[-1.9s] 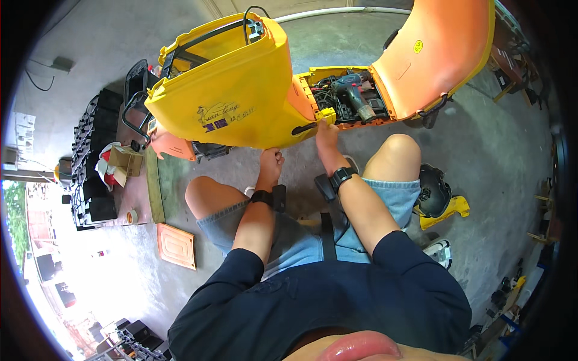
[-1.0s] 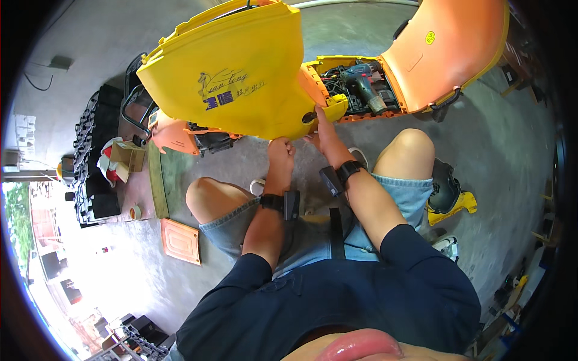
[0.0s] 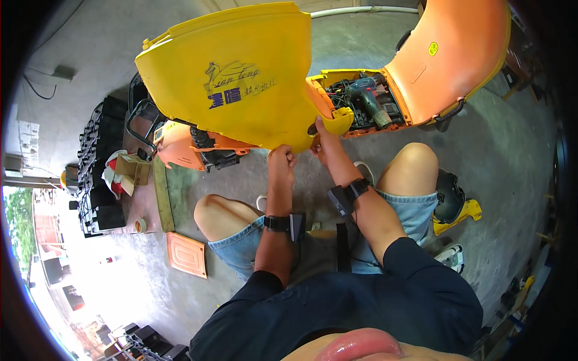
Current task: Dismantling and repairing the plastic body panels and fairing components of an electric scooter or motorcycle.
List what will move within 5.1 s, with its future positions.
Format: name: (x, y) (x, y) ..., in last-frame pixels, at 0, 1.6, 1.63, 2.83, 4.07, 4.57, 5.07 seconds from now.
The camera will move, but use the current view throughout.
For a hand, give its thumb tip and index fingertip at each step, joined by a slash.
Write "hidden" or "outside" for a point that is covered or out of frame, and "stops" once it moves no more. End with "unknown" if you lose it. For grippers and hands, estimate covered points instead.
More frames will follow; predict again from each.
yellow rear body fairing shell: (239, 77) (289, 30) (290, 30) (286, 43) (270, 78) (290, 98) (193, 82)
left hand: (288, 146)/(286, 144) (302, 134)/(299, 134) (301, 134)/(300, 133) (297, 135)/(290, 137) (341, 158)/(346, 164) (331, 148)/(339, 155) (256, 211)/(262, 214)
right hand: (321, 116)/(318, 122) (327, 105)/(312, 111) (327, 105)/(311, 111) (329, 106)/(322, 109) (321, 75)/(309, 75) (339, 151)/(341, 156) (297, 178)/(302, 183)

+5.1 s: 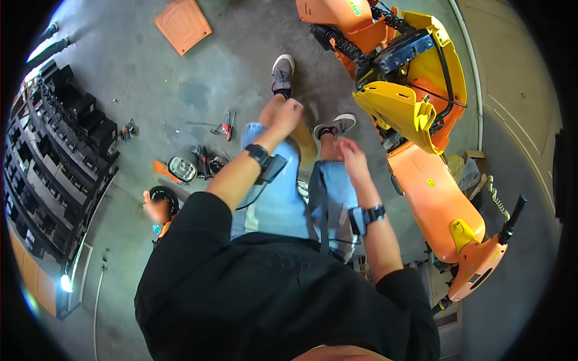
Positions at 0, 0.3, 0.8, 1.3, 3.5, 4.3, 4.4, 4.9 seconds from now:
stool with tan padded seat: (305, 144) (305, 144) (285, 129) (283, 125) (284, 144) stops
left hand: (300, 105)/(299, 106) (254, 125)/(252, 124) (250, 125)/(248, 123) (256, 118)/(252, 118) unknown
right hand: (343, 143)/(339, 140) (315, 128)/(321, 124) (280, 140)/(285, 118) (289, 141)/(293, 132) (180, 37)/(192, 38) (179, 55)/(179, 52) (172, 19)/(173, 18) outside

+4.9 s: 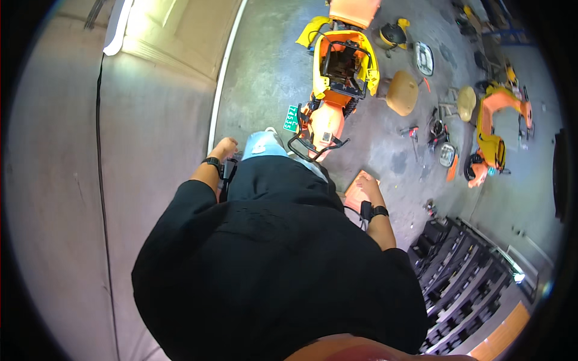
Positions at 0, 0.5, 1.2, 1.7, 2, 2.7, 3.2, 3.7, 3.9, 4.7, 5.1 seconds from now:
orange and yellow electric scooter: (345, 45) (345, 45) (345, 45) (348, 40) (352, 24) (354, 21) (351, 28) (353, 36) (350, 33) (354, 27) (350, 27)
left hand: (236, 151)/(238, 145) (216, 153)/(219, 154) (261, 61)/(264, 61) (284, 9)/outside outside outside outside outside outside outside outside
right hand: (360, 176)/(358, 175) (339, 168)/(336, 168) (315, 64)/(319, 61) (313, 49)/(317, 43) (324, 37)/(327, 41) (314, 81)/(313, 78) (319, 89)/(323, 99) (335, 115)/(333, 125) (326, 129)/(325, 127) (300, 68)/(298, 73) (318, 54)/(323, 65)

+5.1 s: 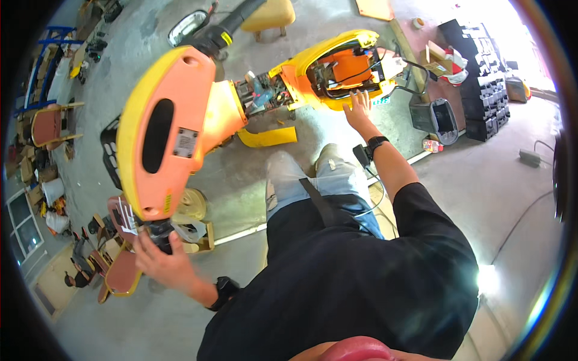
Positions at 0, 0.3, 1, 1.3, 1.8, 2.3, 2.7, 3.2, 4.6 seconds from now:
yellow rear body fairing shell: (332, 72) (335, 80) (331, 93) (340, 93) (339, 92) (333, 81) (323, 68) (318, 72) (319, 74)
left hand: (172, 230)/(141, 230) (203, 256)/(189, 249) (330, 99)/(328, 94) (328, 97)/(323, 95) (328, 93)/(322, 94) (328, 95)/(323, 95) (337, 95)/(330, 86) (340, 93)/(329, 85) (342, 93)/(330, 86)
right hand: (346, 103)/(354, 90) (337, 94)/(342, 86) (342, 95)/(344, 92) (342, 101)/(344, 95) (383, 93)/(377, 90) (352, 87)/(346, 85) (348, 88)/(340, 82) (344, 87)/(335, 81) (343, 86)/(334, 81)

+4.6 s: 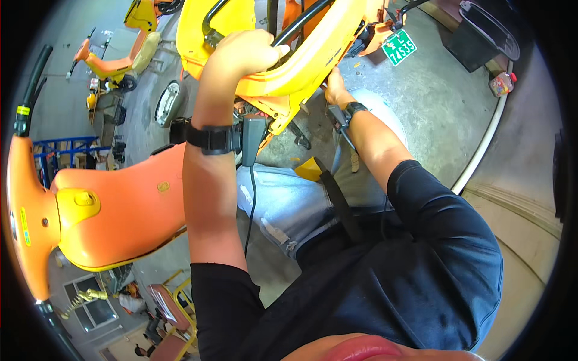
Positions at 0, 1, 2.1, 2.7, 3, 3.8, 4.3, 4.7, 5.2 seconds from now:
yellow rear body fairing shell: (289, 68) (309, 61) (313, 65) (318, 73) (328, 79) (276, 50) (255, 69) (258, 82) (268, 70)
left hand: (286, 49)/(264, 54) (292, 51)/(279, 56) (284, 62)/(280, 59) (295, 57)/(271, 62) (294, 53)/(274, 58) (188, 43)/(182, 52) (176, 67)/(172, 84) (173, 96)/(172, 111) (181, 60)/(175, 74)
right hand: (333, 63)/(318, 65) (339, 66)/(329, 66) (346, 77)/(338, 74) (345, 84)/(338, 82) (344, 83)/(338, 80) (345, 71)/(335, 70) unknown

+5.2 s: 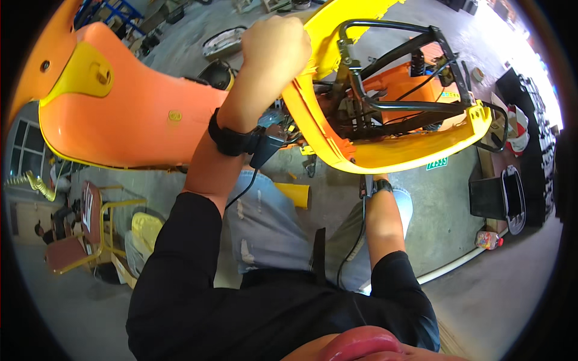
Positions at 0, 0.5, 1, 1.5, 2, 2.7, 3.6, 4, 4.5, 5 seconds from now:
yellow rear body fairing shell: (361, 113) (352, 105) hidden hidden hidden hidden hidden hidden (372, 83) (378, 74)
blue and black cordless drill: (269, 119) (269, 119) (263, 104) (248, 107) (262, 107) (223, 143) (223, 143) (223, 143) (223, 143) hidden
left hand: (305, 36)/(286, 39) (281, 46)/(279, 60) (288, 123)/(275, 107) (272, 116)/(258, 108) (284, 97)/(277, 91) (381, 117)/(377, 115) (384, 106)/(381, 104) (380, 105)/(373, 101) (384, 108)/(375, 99) (389, 109)/(380, 102)

